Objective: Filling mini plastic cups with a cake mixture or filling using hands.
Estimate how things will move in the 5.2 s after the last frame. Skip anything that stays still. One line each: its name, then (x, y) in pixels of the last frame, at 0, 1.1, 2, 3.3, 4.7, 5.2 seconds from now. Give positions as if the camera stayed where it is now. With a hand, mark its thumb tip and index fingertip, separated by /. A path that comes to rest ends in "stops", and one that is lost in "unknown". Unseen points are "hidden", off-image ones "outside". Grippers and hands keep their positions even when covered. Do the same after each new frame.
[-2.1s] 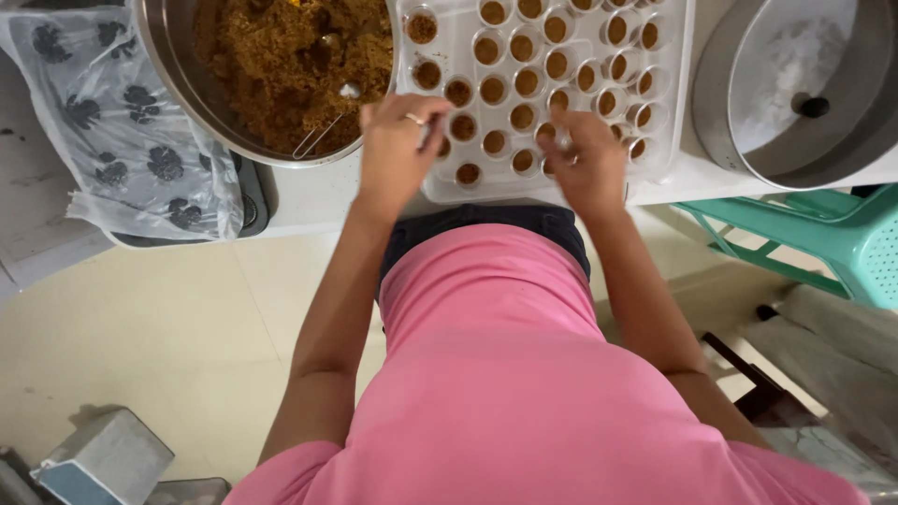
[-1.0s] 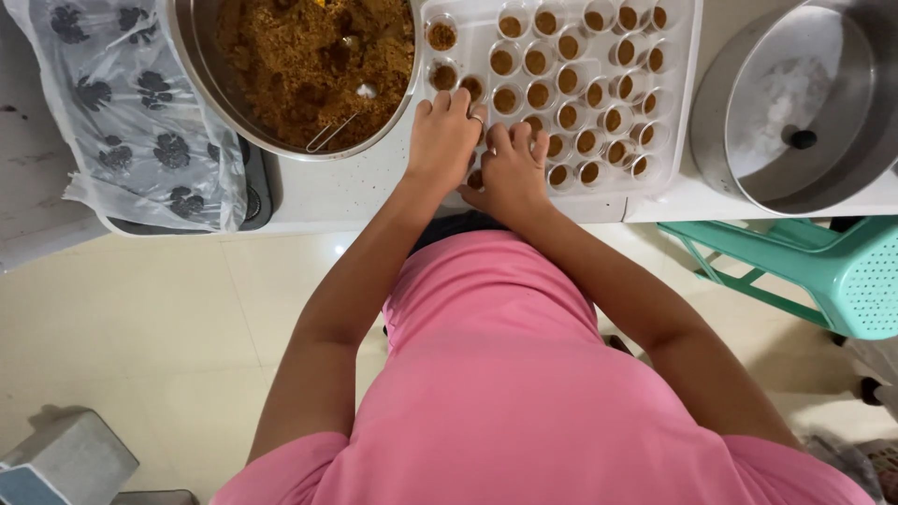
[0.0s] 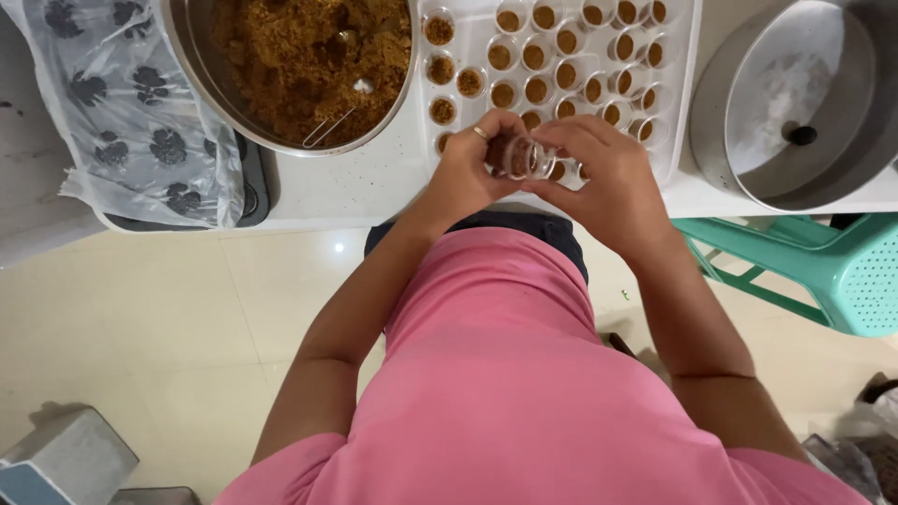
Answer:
clear mini cup with brown filling: (505, 156) (542, 150) (553, 134) (545, 122) (559, 168) (554, 156)
clear mini cup with brown filling: (530, 159) (569, 162) (573, 143) (588, 125) (583, 180) (591, 172)
left hand: (532, 180)/(526, 136) (578, 185)/(574, 131) (570, 169)/(562, 107) (559, 164)/(578, 84) (595, 193)/(583, 154) (586, 196)/(611, 132)
right hand: (526, 186)/(535, 135) (580, 211)/(552, 155) (585, 172)/(556, 114) (599, 170)/(583, 78) (606, 194)/(574, 167) (627, 186)/(581, 151)

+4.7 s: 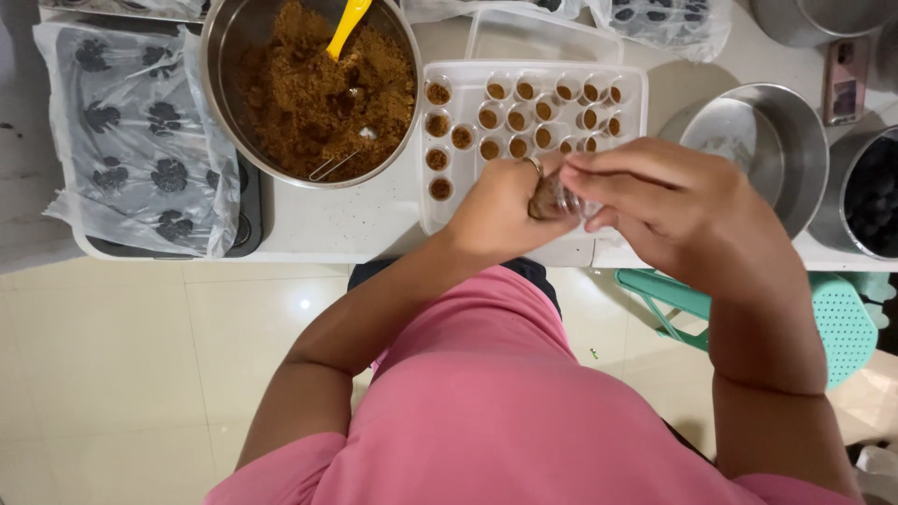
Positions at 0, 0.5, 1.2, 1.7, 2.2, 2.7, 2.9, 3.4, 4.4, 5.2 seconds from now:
clear mini cup with brown filling: (547, 199) (545, 184) (539, 178) (550, 185) (542, 184) (541, 193) (542, 196) (539, 190) (532, 163) (517, 154)
clear mini cup with brown filling: (572, 195) (580, 185) (577, 177) (583, 179) (579, 172) (580, 181) (573, 192) (568, 185) (579, 152) (540, 153)
left hand: (577, 218)/(567, 188) (572, 216)/(590, 167) (571, 209)/(552, 177) (587, 220)/(585, 180) (575, 217)/(559, 182) (574, 222)/(568, 187) (579, 225)/(571, 188) (578, 212)/(570, 180) (548, 197)/(559, 140) (552, 172)/(542, 150)
right hand: (590, 207)/(567, 182) (607, 196)/(574, 166) (617, 199)/(592, 174) (610, 207)/(587, 182) (627, 196)/(586, 176) (630, 194)/(608, 175) (599, 211)/(580, 184) (598, 193)/(559, 171) (604, 184)/(569, 128) (557, 175)/(524, 132)

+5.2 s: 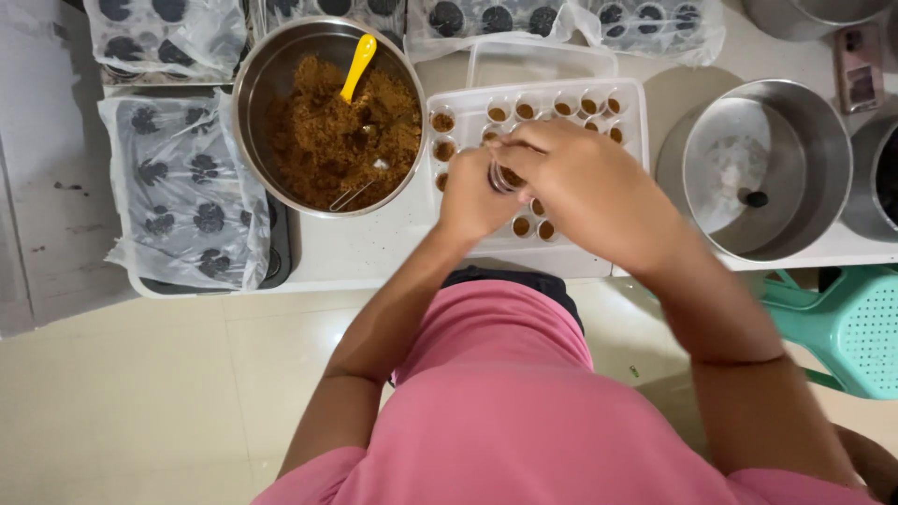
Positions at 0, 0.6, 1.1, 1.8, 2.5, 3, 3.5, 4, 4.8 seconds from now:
clear mini cup with brown filling: (504, 175) (506, 172) (489, 167) (504, 189) (498, 179) (503, 176) (476, 156) (486, 148) hidden
clear mini cup with brown filling: (514, 171) (536, 166) (509, 172) (534, 185) (509, 178) (525, 170) (574, 154) (514, 180) (426, 195)
left hand: (538, 189)/(527, 170) (525, 188)/(521, 155) (505, 176)/(493, 146) (537, 203)/(527, 171) (510, 183)/(499, 161) (533, 202)/(518, 161) (510, 183)/(504, 129) (510, 173)/(505, 117) (408, 159)/(427, 111)
right hand: (533, 189)/(496, 154) (538, 197)/(519, 143) (505, 208)/(519, 145) (541, 219)/(512, 161) (492, 211)/(506, 160) (529, 195)/(534, 131) (562, 174)/(581, 115) (467, 191)/(505, 112) (376, 217)/(403, 153)

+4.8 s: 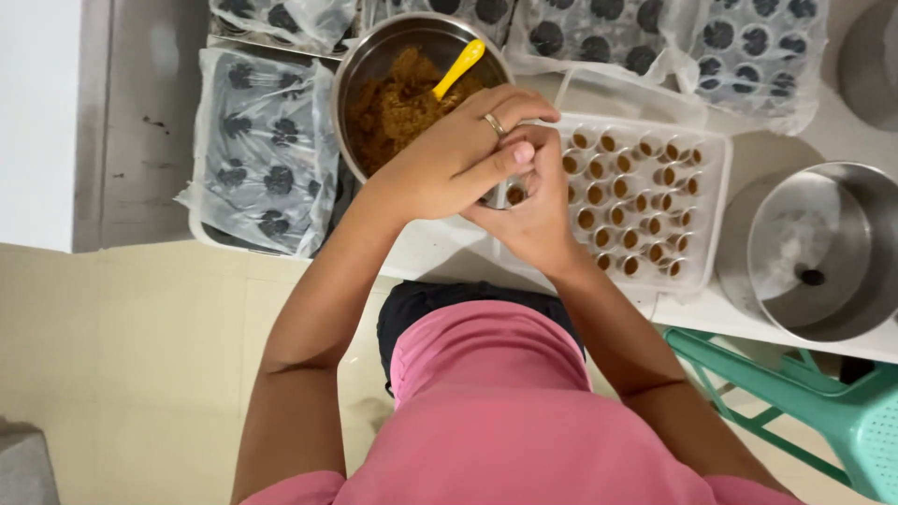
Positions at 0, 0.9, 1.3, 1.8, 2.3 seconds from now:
clear mini cup with brown filling: hidden (445, 131) (448, 149) (469, 164) (471, 152)
clear mini cup with brown filling: (514, 191) (483, 143) (470, 158) (489, 172) (497, 172)
left hand: (527, 148)/(550, 110) (450, 171)/(478, 110) (436, 180)/(490, 148) (453, 181)/(520, 159) (452, 177)/(509, 138)
right hand: (459, 200)/(505, 146) (454, 165)/(513, 109) (444, 178)/(503, 112) (466, 182)/(525, 119) (476, 193)/(538, 127)

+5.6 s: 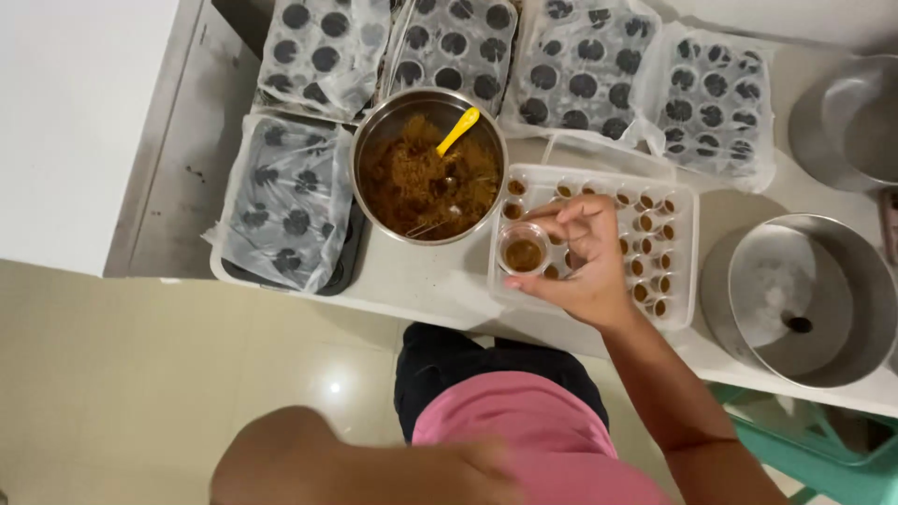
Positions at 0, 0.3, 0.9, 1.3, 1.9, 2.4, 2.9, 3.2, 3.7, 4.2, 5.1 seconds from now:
clear mini cup with brown filling: (523, 248) (516, 254) (503, 246) (513, 243) (500, 242) (455, 186) (389, 201) (393, 209) (433, 201) (457, 201) (444, 199)
clear mini cup with brown filling: (523, 255) (516, 259) (504, 252) (517, 248) (503, 246) (455, 192) (391, 206) (395, 217) (426, 216) (454, 216) (450, 205)
left hand: outside (509, 318)/(513, 250) (525, 266)/(540, 221) (514, 242)/(535, 210) (509, 264)/(531, 219) (462, 224)/(441, 160) (404, 223)/(387, 187) (422, 222)/(410, 185) (452, 237)/(440, 187) (483, 234)/(474, 188) (483, 202)/(461, 188)
right hand: (512, 282)/(562, 217) (509, 281)/(558, 221) (503, 274)/(552, 217) (497, 271)/(533, 222) (500, 266)/(549, 212) (472, 214)/(484, 127) (438, 187)/(422, 166) (415, 233)/(364, 187) (455, 224)/(414, 188) (481, 218)/(433, 184) (470, 215)/(423, 175)

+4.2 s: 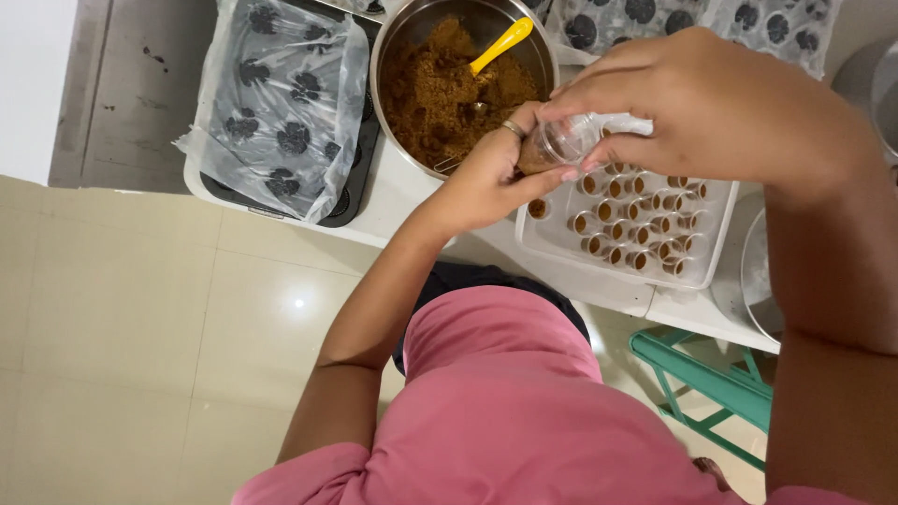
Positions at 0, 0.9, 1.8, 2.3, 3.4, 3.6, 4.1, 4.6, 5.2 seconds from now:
clear mini cup with brown filling: (568, 139) (540, 132) (607, 114) (607, 119) (561, 140) (564, 149) (567, 144) (686, 177) (643, 204)
clear mini cup with brown filling: (537, 153) (524, 137) (561, 138) (562, 141) (540, 150) (541, 157) (549, 156) (557, 178) (585, 207)
left hand: (570, 177)/(567, 122) (566, 138)/(541, 117) (563, 155)/(583, 118) (568, 163)/(588, 120) (584, 155)/(568, 134) (581, 171)/(574, 150) (574, 165)/(564, 131) (565, 209)/(568, 161) (588, 234)/(598, 171)
right hand: (592, 163)/(543, 113) (565, 155)/(521, 99) (635, 141)/(606, 74) (634, 147)/(600, 87) (591, 162)/(558, 117) (589, 164)/(557, 122) (578, 169)/(556, 127) (684, 201)/(684, 155) (639, 228)/(644, 180)

